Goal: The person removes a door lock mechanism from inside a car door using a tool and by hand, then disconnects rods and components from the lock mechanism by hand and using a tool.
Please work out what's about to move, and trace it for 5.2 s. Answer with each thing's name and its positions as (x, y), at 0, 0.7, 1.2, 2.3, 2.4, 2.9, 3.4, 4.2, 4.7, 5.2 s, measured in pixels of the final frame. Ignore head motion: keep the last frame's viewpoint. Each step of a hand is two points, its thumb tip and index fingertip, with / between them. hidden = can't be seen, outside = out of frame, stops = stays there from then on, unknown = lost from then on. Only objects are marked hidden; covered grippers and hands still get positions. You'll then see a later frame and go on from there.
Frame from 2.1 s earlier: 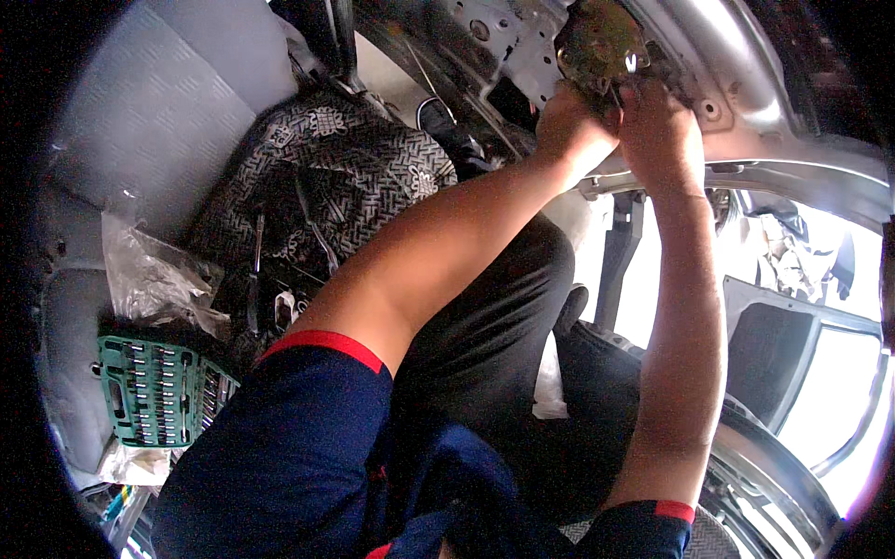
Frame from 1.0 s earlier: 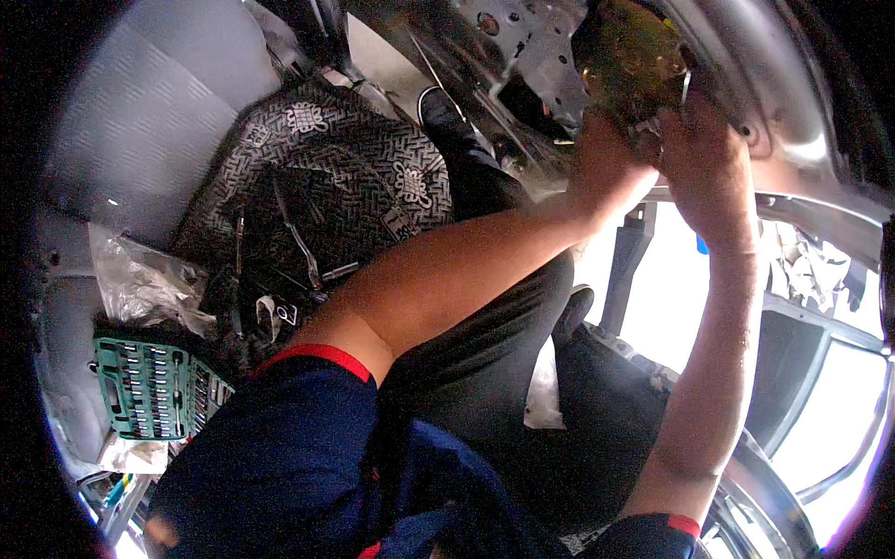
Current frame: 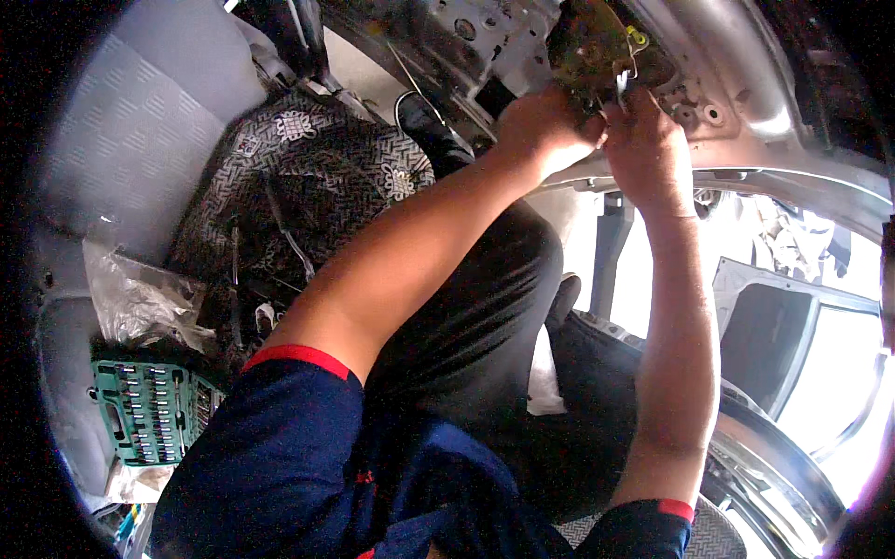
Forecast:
brass door lock mechanism with rod: (592, 53) (612, 53) (616, 67) (603, 79) (612, 65) (567, 53) (575, 50) (533, 19) (594, 69) (620, 80)
blue-handled pry tool: (622, 92) (618, 90) (625, 114) (608, 92) (599, 93) (595, 91) (597, 86) (588, 75) (622, 123) (670, 124)
left hand: (596, 118)/(577, 107) (625, 56)/(613, 11) (612, 83)/(652, 47) (607, 63)/(644, 35) (608, 56)/(650, 13) (547, 89)/(573, 113) (589, 98)/(576, 108) (550, 85)/(539, 79) (594, 127)/(596, 137) (662, 155)/(670, 173)
right hand: (603, 107)/(615, 103) (606, 102)/(613, 107) (613, 107)/(631, 82) (596, 107)/(606, 90) (591, 111)/(600, 104) (601, 131)/(599, 108) (604, 134)/(609, 123) (581, 105)/(590, 105) (623, 159)/(631, 151) (664, 181)/(682, 181)

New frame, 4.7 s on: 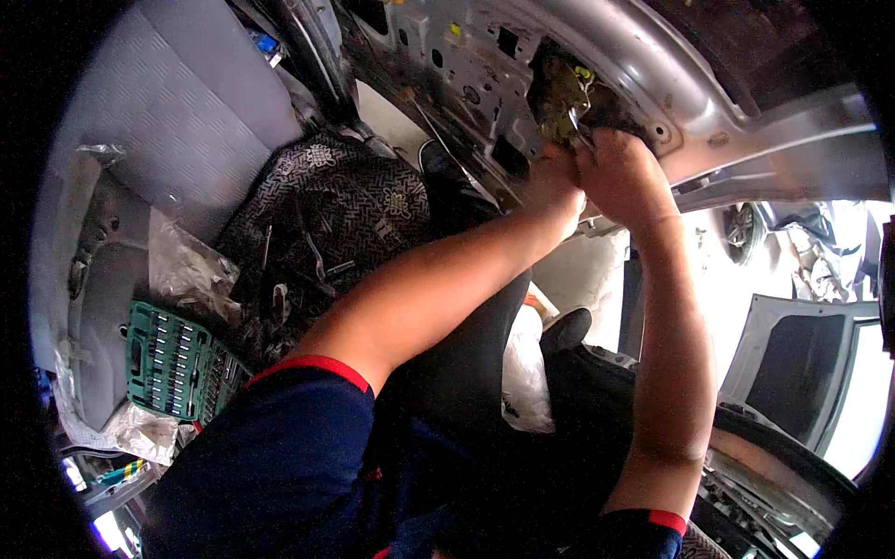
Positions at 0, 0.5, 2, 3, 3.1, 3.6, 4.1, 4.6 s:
brass door lock mechanism with rod: (564, 98) (580, 100) (584, 174) (591, 147) (573, 140) (566, 149) (569, 152) (545, 170)
blue-handled pry tool: (580, 134) (615, 122) (582, 276) (571, 235) (563, 241) (544, 245) (531, 243) (545, 282)
left hand: (571, 150)/(575, 159) (631, 161)/(643, 178) (592, 157)/(583, 154) (546, 69)/(572, 117) (543, 85)/(567, 125) (545, 96)/(565, 117) (571, 105)/(568, 120) (545, 153)/(522, 147)
right hand: (586, 166)/(594, 160) (618, 175)/(641, 175) (653, 192)/(604, 196) (606, 151)/(588, 147) (598, 163)/(578, 160) (595, 174)/(583, 178) (584, 172)/(570, 165) (576, 221)/(570, 214)

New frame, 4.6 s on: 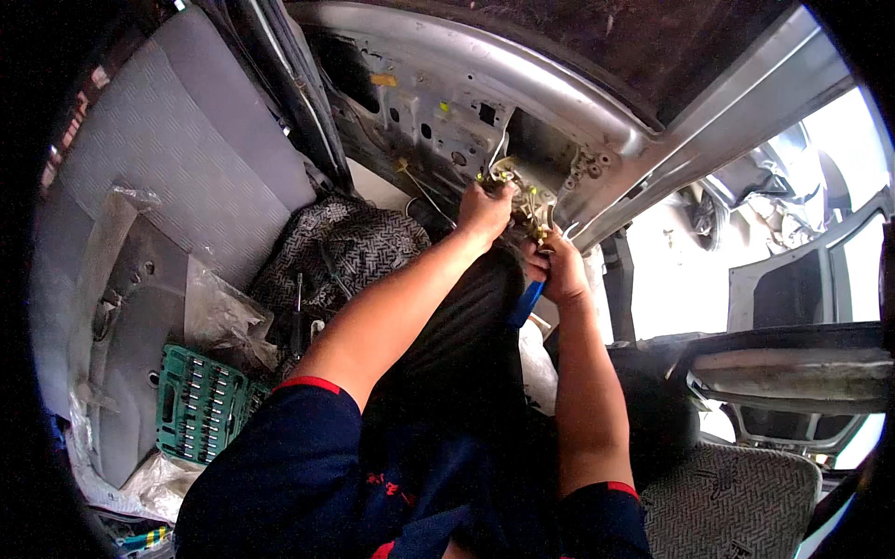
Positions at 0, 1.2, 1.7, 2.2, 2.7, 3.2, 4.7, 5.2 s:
brass door lock mechanism with rod: (517, 200) (529, 199) (517, 250) (493, 324) (477, 316) (471, 306) (493, 305) (487, 300)
blue-handled pry tool: (536, 286) (573, 275) (577, 317) (556, 300) (590, 315) (603, 298) (563, 341) (561, 343)
left hand: (514, 187)/(496, 187) (506, 169)/(495, 185) (497, 203)/(489, 227) (502, 261)/(514, 260) (492, 262)/(514, 269) (456, 307)/(470, 267) (491, 315)/(532, 272) (494, 312)/(524, 269)
right hand: (549, 233)/(543, 229) (556, 229)/(545, 230) (542, 269)/(541, 288) (544, 233)/(532, 243) (549, 285)/(552, 274) (569, 286)/(562, 266) (609, 276)/(586, 276) (616, 281)/(592, 282)

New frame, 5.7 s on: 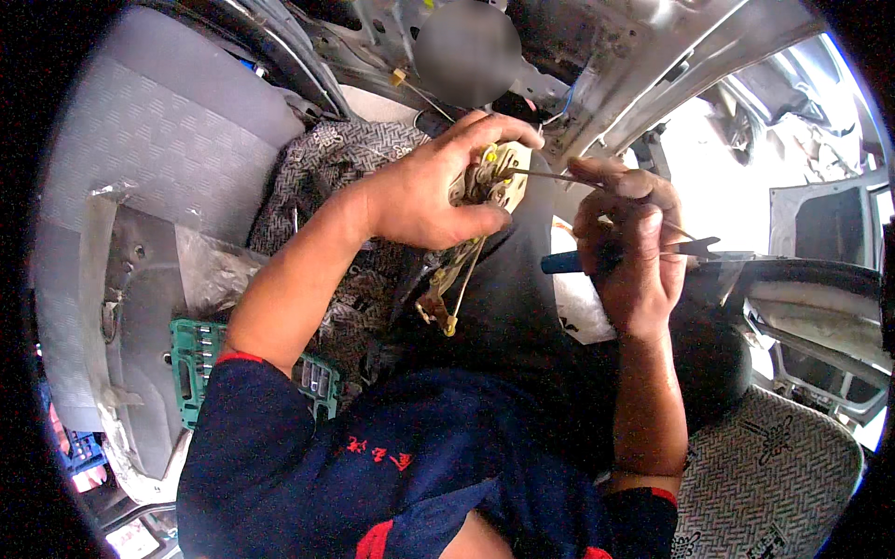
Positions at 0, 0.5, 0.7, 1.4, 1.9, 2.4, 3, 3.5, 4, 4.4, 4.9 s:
brass door lock mechanism with rod: (487, 196) (486, 201) (486, 198) (481, 204) (484, 171) (470, 160) (499, 160) (512, 168) (512, 170) (513, 176) (519, 193)
blue-handled pry tool: (608, 257) (591, 209) (567, 213) (554, 208) (611, 264) (606, 198) (591, 134) (611, 146) (608, 117) (609, 133) (614, 157)
left hand: (499, 209)/(534, 136) (493, 203)/(507, 169) (490, 208)/(513, 186) (488, 208)/(508, 176) (475, 170)/(487, 144) (456, 148)/(476, 128) (475, 134)/(485, 99) (491, 133)/(522, 91) (495, 134)/(517, 91) (496, 143)/(506, 96) (543, 159)/(515, 119)
right hand: (651, 206)/(618, 180) (538, 178)/(527, 132) (532, 183)/(510, 121) (532, 199)/(512, 129) (572, 209)/(572, 187) (588, 218)/(583, 182) (605, 146)/(604, 124) (611, 157)/(614, 127) (620, 130)/(621, 105) (608, 145)/(626, 130) (610, 166)/(630, 156)

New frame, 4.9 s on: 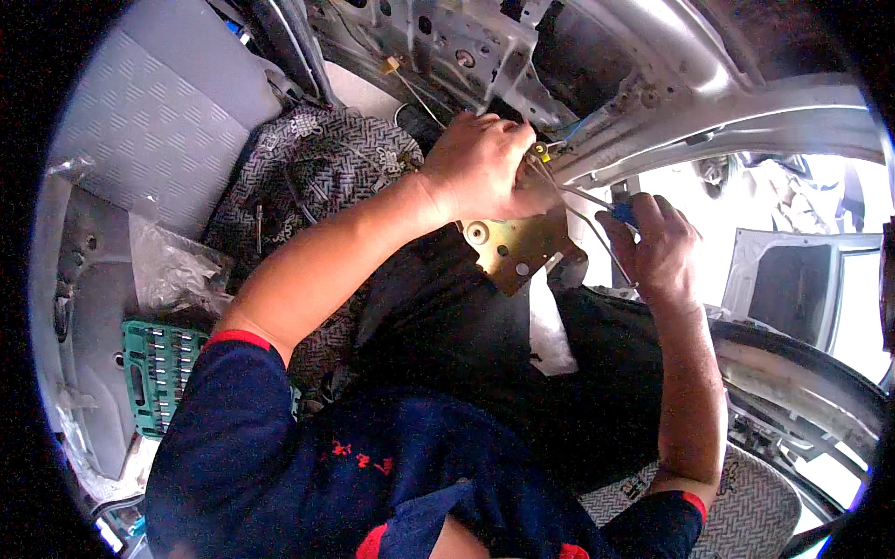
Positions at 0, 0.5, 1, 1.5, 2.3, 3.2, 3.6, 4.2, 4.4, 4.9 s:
brass door lock mechanism with rod: (510, 228) (510, 231) (509, 233) (513, 231) (515, 214) (524, 217) (519, 247) (521, 240) (529, 239) (534, 236)
blue-handled pry tool: (615, 208) (620, 215) (609, 210) (615, 208) (667, 222) (689, 270) (678, 254) (676, 248) (676, 225) (641, 168)
left hand: (542, 196)/(521, 148) (556, 208)/(526, 152) (553, 212)/(520, 153) (552, 208)/(525, 151) (518, 216)/(494, 160) (530, 240)/(511, 207) (524, 266)/(516, 236) (529, 265)/(522, 230) (534, 258)/(527, 224) (535, 237)/(555, 190)
right hand: (609, 217)/(632, 210) (606, 214)/(630, 230) (605, 214)/(624, 231) (608, 213)/(631, 239) (657, 212)/(635, 192) (733, 260)/(679, 232) (721, 233)/(668, 226) (723, 215)/(666, 202) (719, 185)/(669, 178) (606, 155)/(605, 142)

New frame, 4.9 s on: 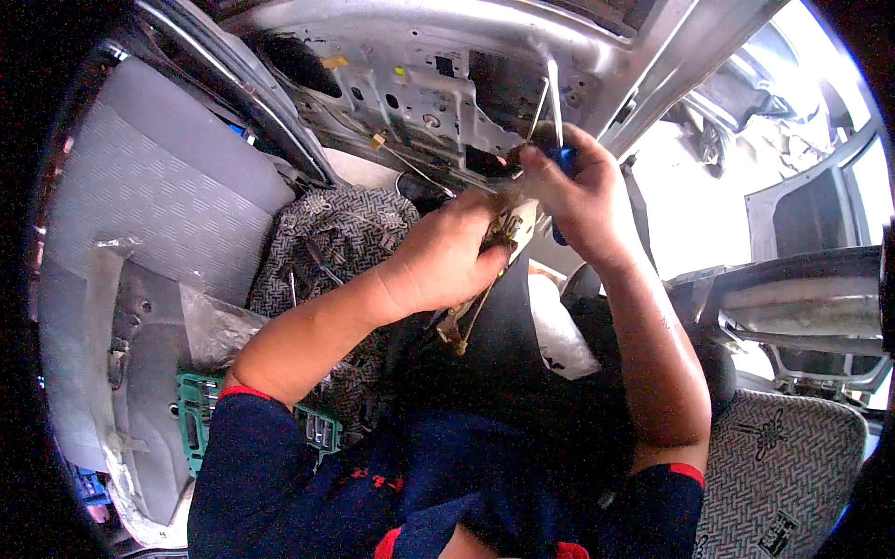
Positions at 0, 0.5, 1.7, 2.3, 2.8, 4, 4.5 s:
brass door lock mechanism with rod: (501, 245) (481, 221) (517, 210) (512, 220) (503, 217) (524, 227) (517, 223)
blue-handled pry tool: (562, 157) (531, 262) (615, 220) (606, 221) (607, 225) (564, 209) (567, 186)
left hand: (501, 245)/(508, 203) (463, 168)/(457, 152) (418, 130)/(443, 171) (422, 154)/(445, 182) (404, 154)/(427, 182) (489, 148)/(492, 169) (460, 132)/(474, 162)
right hand: (525, 157)/(528, 149) (494, 295)/(518, 223) (602, 240)/(594, 211) (587, 250)/(588, 231) (588, 237)/(578, 211) (570, 221)/(556, 191) (557, 207)/(552, 176)

